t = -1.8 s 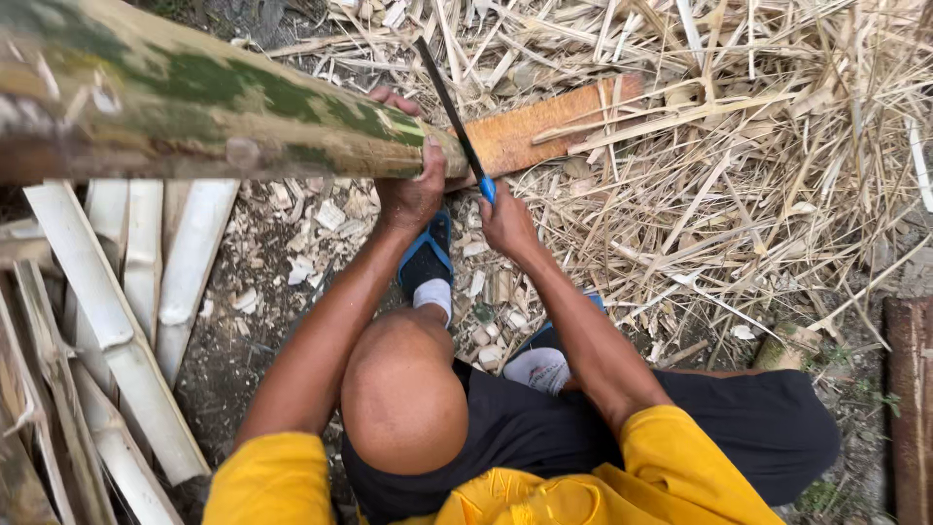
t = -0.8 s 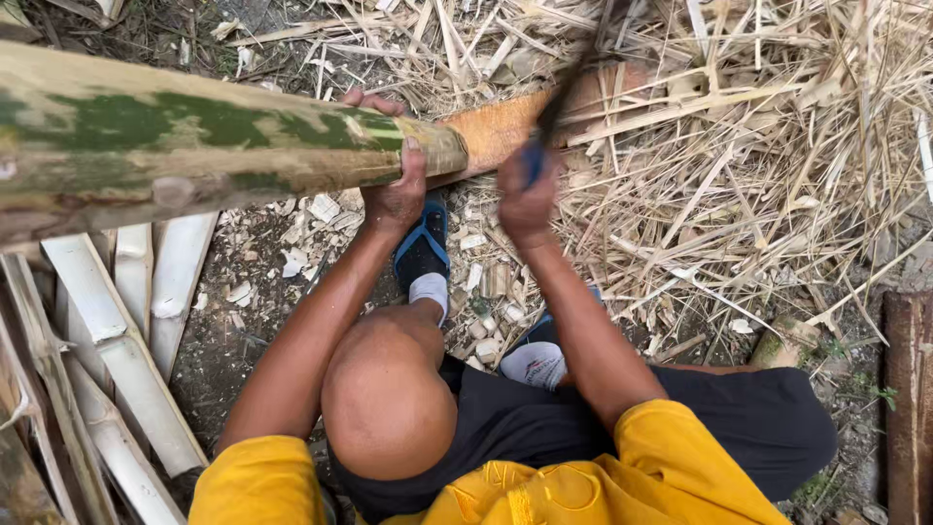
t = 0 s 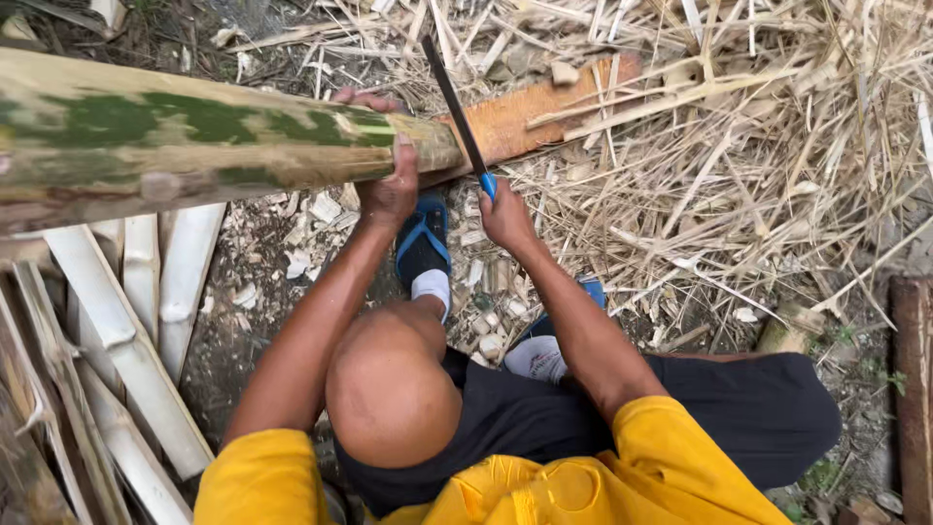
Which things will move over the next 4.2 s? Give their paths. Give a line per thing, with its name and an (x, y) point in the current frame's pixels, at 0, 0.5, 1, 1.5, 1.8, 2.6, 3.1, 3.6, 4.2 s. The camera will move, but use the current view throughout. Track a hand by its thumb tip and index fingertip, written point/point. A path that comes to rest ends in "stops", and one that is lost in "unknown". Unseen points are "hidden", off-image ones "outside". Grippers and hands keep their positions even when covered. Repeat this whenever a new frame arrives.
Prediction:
machete with blue handle: (459, 120) (491, 186) (490, 206) (443, 224) (413, 131) (400, 161) (431, 155) (490, 179) (485, 143)
wide green-skinned split bamboo piece: (241, 143) (309, 103) (338, 83) (316, 138) (305, 149) (272, 178) (293, 190) (297, 193) (280, 171)
left hand: (403, 144)/(354, 90) (217, 90)/(170, 73) (349, 87)/(329, 77) (230, 114)/(111, 71) (164, 122)/(97, 79) (80, 171)/(17, 64) (131, 224)/(208, 125) (132, 232)/(173, 147) (117, 180)/(125, 83)
right hand: (484, 197)/(496, 190) (499, 258)/(509, 254) (501, 280)/(510, 263) (455, 233)/(454, 224) (424, 210)/(425, 210) (445, 226)/(447, 220) (486, 241)/(488, 249) (499, 221)/(499, 234) (496, 207)/(495, 234)

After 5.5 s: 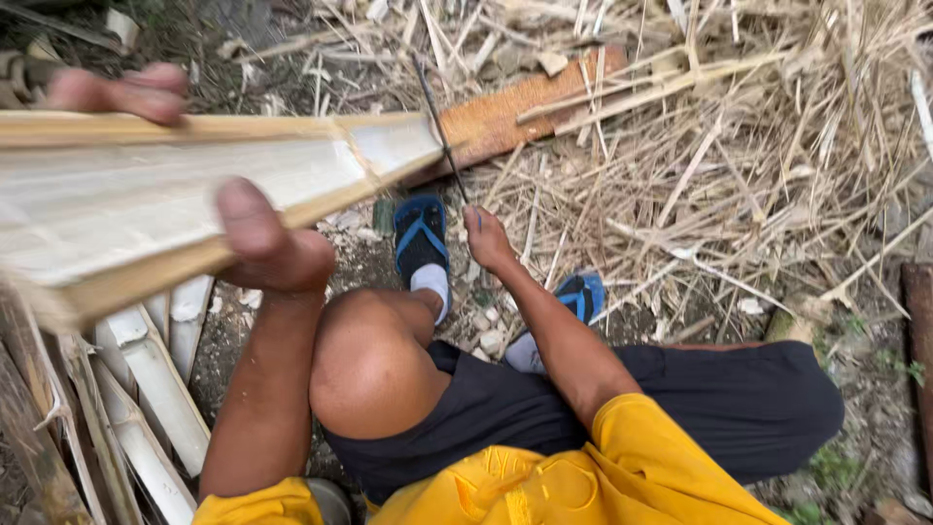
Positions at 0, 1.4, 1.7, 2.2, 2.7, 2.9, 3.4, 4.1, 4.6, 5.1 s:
machete with blue handle: (442, 139) (409, 130) (435, 131) (483, 174) (489, 178) (461, 133) (521, 87) (482, 91) (436, 102) (435, 128)
wide green-skinned split bamboo piece: (270, 168) (329, 91) (314, 78) (246, 70) (255, 112) (309, 103) (269, 132) (277, 172) (263, 170) (258, 172)
left hand: (269, 199)/(43, 174) (292, 68)/(68, 73) (249, 24)/(91, 1) (304, 92)/(231, 33) (322, 117)/(296, 108) (394, 150)/(367, 123) (361, 136)/(324, 108) (385, 161)/(332, 114) (400, 163)/(349, 118) (401, 164)/(348, 117)
right hand: (458, 211)/(460, 222) (446, 226)/(444, 229) (463, 215)/(462, 222) (494, 241)/(495, 246) (499, 255)/(508, 248) (490, 234)/(497, 214) (511, 163)/(522, 129) (490, 159)/(493, 143) (478, 177)/(483, 162) (471, 195)/(482, 185)

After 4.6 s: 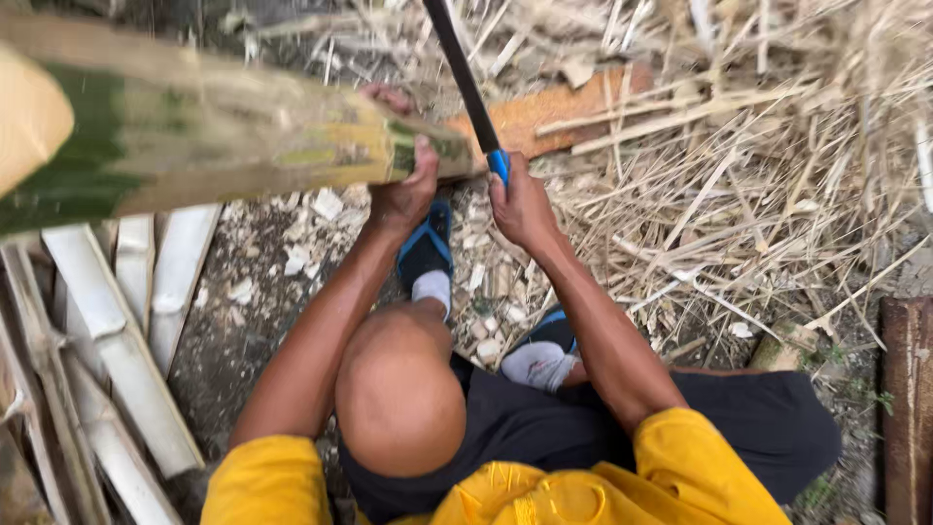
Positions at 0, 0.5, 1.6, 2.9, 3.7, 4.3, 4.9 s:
machete with blue handle: (465, 80) (458, 107) (469, 102) (458, 141) (395, 190) (382, 202) (432, 158)
wide green-skinned split bamboo piece: (277, 134) (275, 149) (276, 135) (107, 201) outside stops
long pale split bamboo slat: (114, 332) (114, 332) (114, 332) (114, 332) (114, 332) (107, 328) (70, 285)
left hand: (427, 145)/(380, 88) (429, 146)/(379, 87) (437, 138)/(388, 83) (382, 185)/(369, 183) (198, 251)/(180, 248) (223, 411)/(193, 405) (192, 365)/(183, 372)
right hand: (499, 166)/(506, 151) (487, 183)/(498, 175) (491, 192)/(504, 183) (487, 219)/(497, 213) (458, 262)/(465, 251) (479, 278)/(485, 270) (511, 252)/(518, 250)

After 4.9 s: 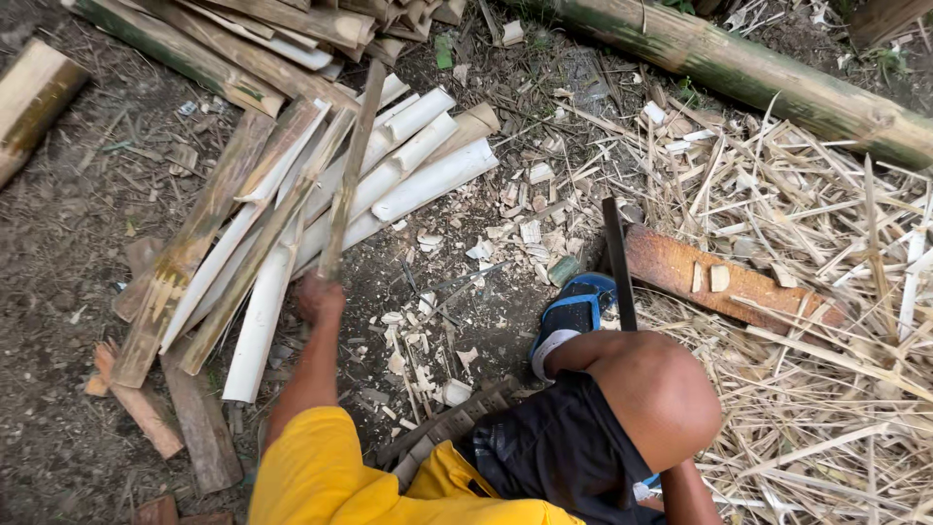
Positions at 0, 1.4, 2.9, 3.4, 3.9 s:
machete with blue handle: (620, 270) outside (887, 388) (813, 345) (841, 287)
right hand: (631, 382)/(635, 385) (855, 494)/(899, 477) (870, 427)/(881, 423) (795, 386)/(819, 385) (778, 371)/(810, 362)

